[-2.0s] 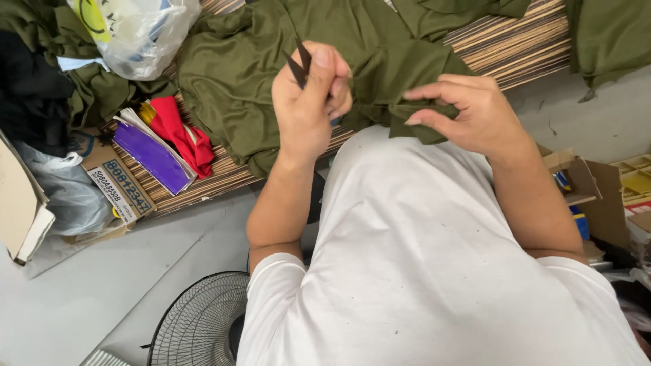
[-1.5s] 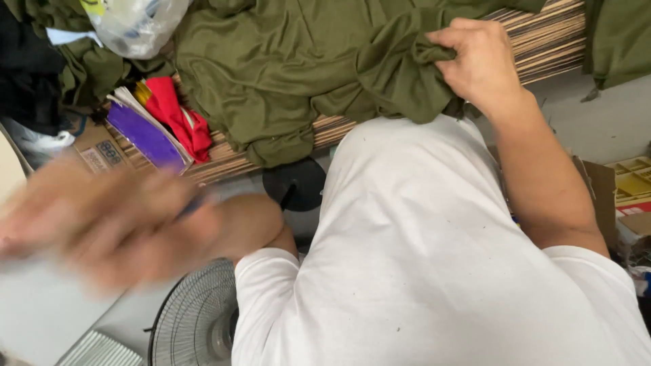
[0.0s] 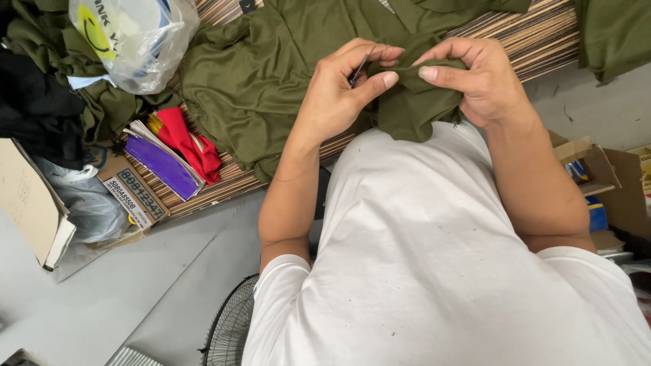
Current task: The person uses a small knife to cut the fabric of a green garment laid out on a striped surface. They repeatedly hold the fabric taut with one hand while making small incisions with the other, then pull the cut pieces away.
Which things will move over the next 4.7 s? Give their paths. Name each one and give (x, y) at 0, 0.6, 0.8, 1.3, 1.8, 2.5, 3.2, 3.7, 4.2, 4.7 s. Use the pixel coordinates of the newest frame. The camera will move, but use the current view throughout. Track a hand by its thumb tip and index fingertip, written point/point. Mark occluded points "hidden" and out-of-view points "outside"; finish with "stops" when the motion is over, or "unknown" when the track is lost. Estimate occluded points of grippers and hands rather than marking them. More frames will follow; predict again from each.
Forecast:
small thread snips: (359, 69) (367, 62) (356, 56) (358, 65) (356, 78) (357, 84) (326, 110) (343, 94) (381, 114) (385, 113)
olive green garment: (310, 71) (311, 71) (308, 71) (305, 73) (301, 78) (304, 83) (293, 75) (294, 79) stops
left hand: (395, 77)/(399, 54) (396, 57)/(392, 64) (384, 50)/(382, 56) (384, 51)/(386, 55) (382, 68)/(387, 56) (387, 86)/(387, 77) (348, 110)/(348, 112) (335, 108)/(346, 76) (380, 130)/(377, 91) (384, 131)/(378, 91)
right hand: (423, 73)/(420, 63) (413, 73)/(413, 73) (420, 66)/(416, 67) (413, 72)/(411, 66) (423, 65)/(410, 62) (404, 99)/(403, 87) (435, 102)/(451, 95) (421, 97)/(419, 87) (418, 101)/(416, 79) (415, 102)/(416, 79)

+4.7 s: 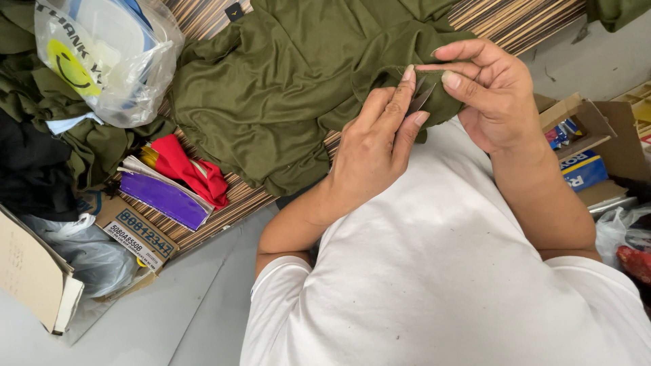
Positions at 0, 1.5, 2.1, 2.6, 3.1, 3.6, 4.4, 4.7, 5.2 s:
small thread snips: (419, 97) (428, 88) (378, 73) (410, 77) (394, 85) (345, 85) (436, 66) (436, 64) (435, 60)
olive green garment: (305, 79) (315, 83) (311, 77) (326, 72) (330, 65) (317, 57) (328, 66) stops
left hand: (420, 117)/(409, 74) (430, 102)/(420, 62) (402, 67)/(399, 46) (414, 67)/(412, 62) (407, 70)/(405, 72) (370, 85)/(366, 85) (443, 81)/(430, 50) (441, 80)/(429, 50) (439, 76)/(429, 49)
right hand: (446, 80)/(441, 56) (433, 82)/(436, 49) (428, 71)/(439, 32) (422, 74)/(429, 36) (412, 77)/(406, 62) (440, 71)/(429, 59) (462, 39)/(438, 34) (461, 41)/(436, 34) (459, 42)/(432, 34)

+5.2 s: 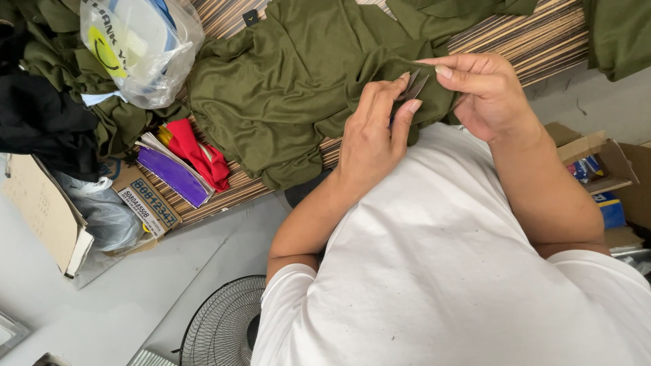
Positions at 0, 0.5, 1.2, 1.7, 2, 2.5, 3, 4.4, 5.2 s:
small thread snips: (410, 89) (397, 86) (410, 89) (407, 89) (405, 89) (399, 101) (394, 119) (332, 84) (372, 76)
olive green garment: (313, 81) (314, 81) (314, 81) (312, 81) (315, 81) (317, 83) (316, 84) (299, 83) (314, 81)
left hand: (412, 105)/(406, 79) (402, 98)/(394, 66) (410, 103)/(403, 79) (409, 101)/(402, 77) (407, 104)/(399, 77) (408, 108)/(396, 84) (406, 122)/(394, 107) (347, 82)/(347, 66) (394, 75)/(389, 85)
right hand: (440, 75)/(418, 63) (429, 81)/(416, 73) (436, 73)/(415, 64) (433, 75)/(412, 63) (430, 76)/(408, 68) (415, 91)/(409, 88) (410, 95)/(404, 91) (428, 77)/(423, 83) (430, 69)/(426, 76)

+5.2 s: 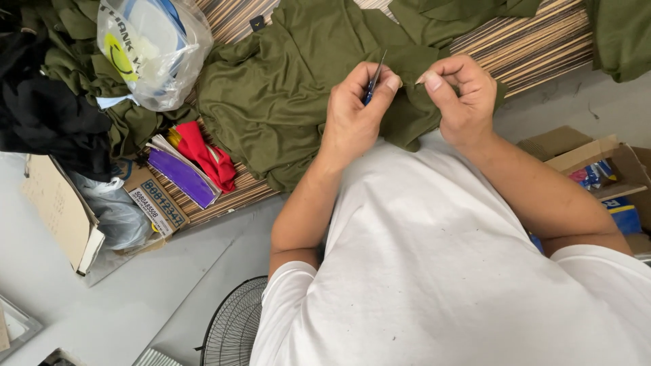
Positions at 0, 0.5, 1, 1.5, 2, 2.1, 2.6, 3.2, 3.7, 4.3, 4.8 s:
small thread snips: (373, 81) (365, 93) (342, 105) (350, 87) (390, 110) (369, 117) (367, 151) (316, 46) (321, 59) (287, 18) (296, 40)
olive green garment: (317, 86) (315, 87) (295, 90) (291, 90) (297, 85) (298, 82) (302, 81) (277, 86) (278, 79) (306, 80) (313, 92)
left hand: (394, 81)/(390, 90) (385, 86)/(387, 95) (357, 82)/(367, 95) (354, 90)/(357, 92) (386, 124)/(387, 123) (377, 122)/(377, 124) (383, 148)/(385, 154) (339, 41)/(341, 65) (357, 65)/(323, 77) (322, 24)/(287, 39) (338, 50)/(298, 64)
right hand: (431, 75)/(428, 82) (408, 90)/(401, 85) (392, 86)/(383, 78) (402, 61)/(401, 56) (386, 72)/(378, 64) (384, 77)/(376, 65) (386, 87)/(384, 81) (395, 14)/(407, 14) (357, 36)/(376, 37) (366, 98)/(411, 98) (401, 72)/(372, 76)

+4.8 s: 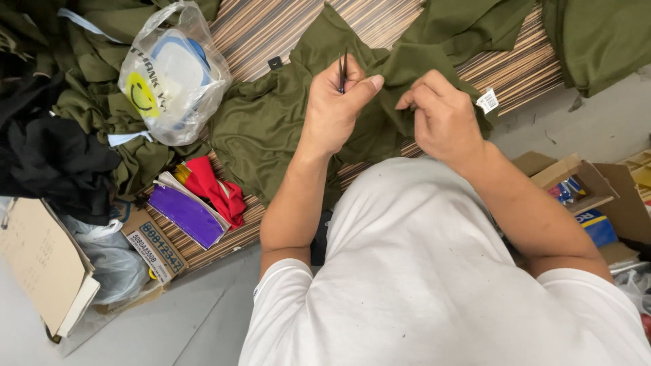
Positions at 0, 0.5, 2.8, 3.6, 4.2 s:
small thread snips: (343, 74) (368, 106) (297, 54) (382, 137) (406, 117)
olive green garment: (351, 120) (316, 120) (336, 80) (335, 95) (401, 187)
left hand: (379, 81)/(344, 94) (404, 102)/(368, 116) (319, 32)/(310, 57) (358, 138)/(364, 133) (420, 100)/(429, 111)
right hand: (427, 100)/(401, 104) (407, 99)/(406, 95) unknown

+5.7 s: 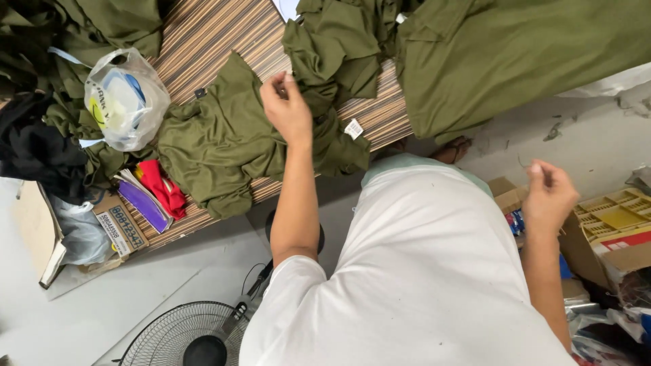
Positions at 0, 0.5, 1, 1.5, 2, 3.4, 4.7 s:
small thread snips: (282, 91) (289, 112) (250, 144) (274, 123) (339, 103) (396, 94) (362, 85)
olive green garment: (249, 132) (234, 141) (223, 150) (244, 146) (250, 141) (269, 124) (268, 125)
left hand: (288, 78)/(288, 76) (305, 107)/(299, 110) (263, 131)/(262, 125) (301, 118)/(301, 121) (350, 103)/(350, 104) (401, 106)/(389, 74) (373, 87)/(358, 55)
right hand: (539, 168)/(534, 162) (401, 111)/(392, 95) (363, 105)/(367, 104) (401, 90)/(400, 94) (414, 90)/(416, 89) (419, 72)/(402, 74) (411, 74)/(401, 71)

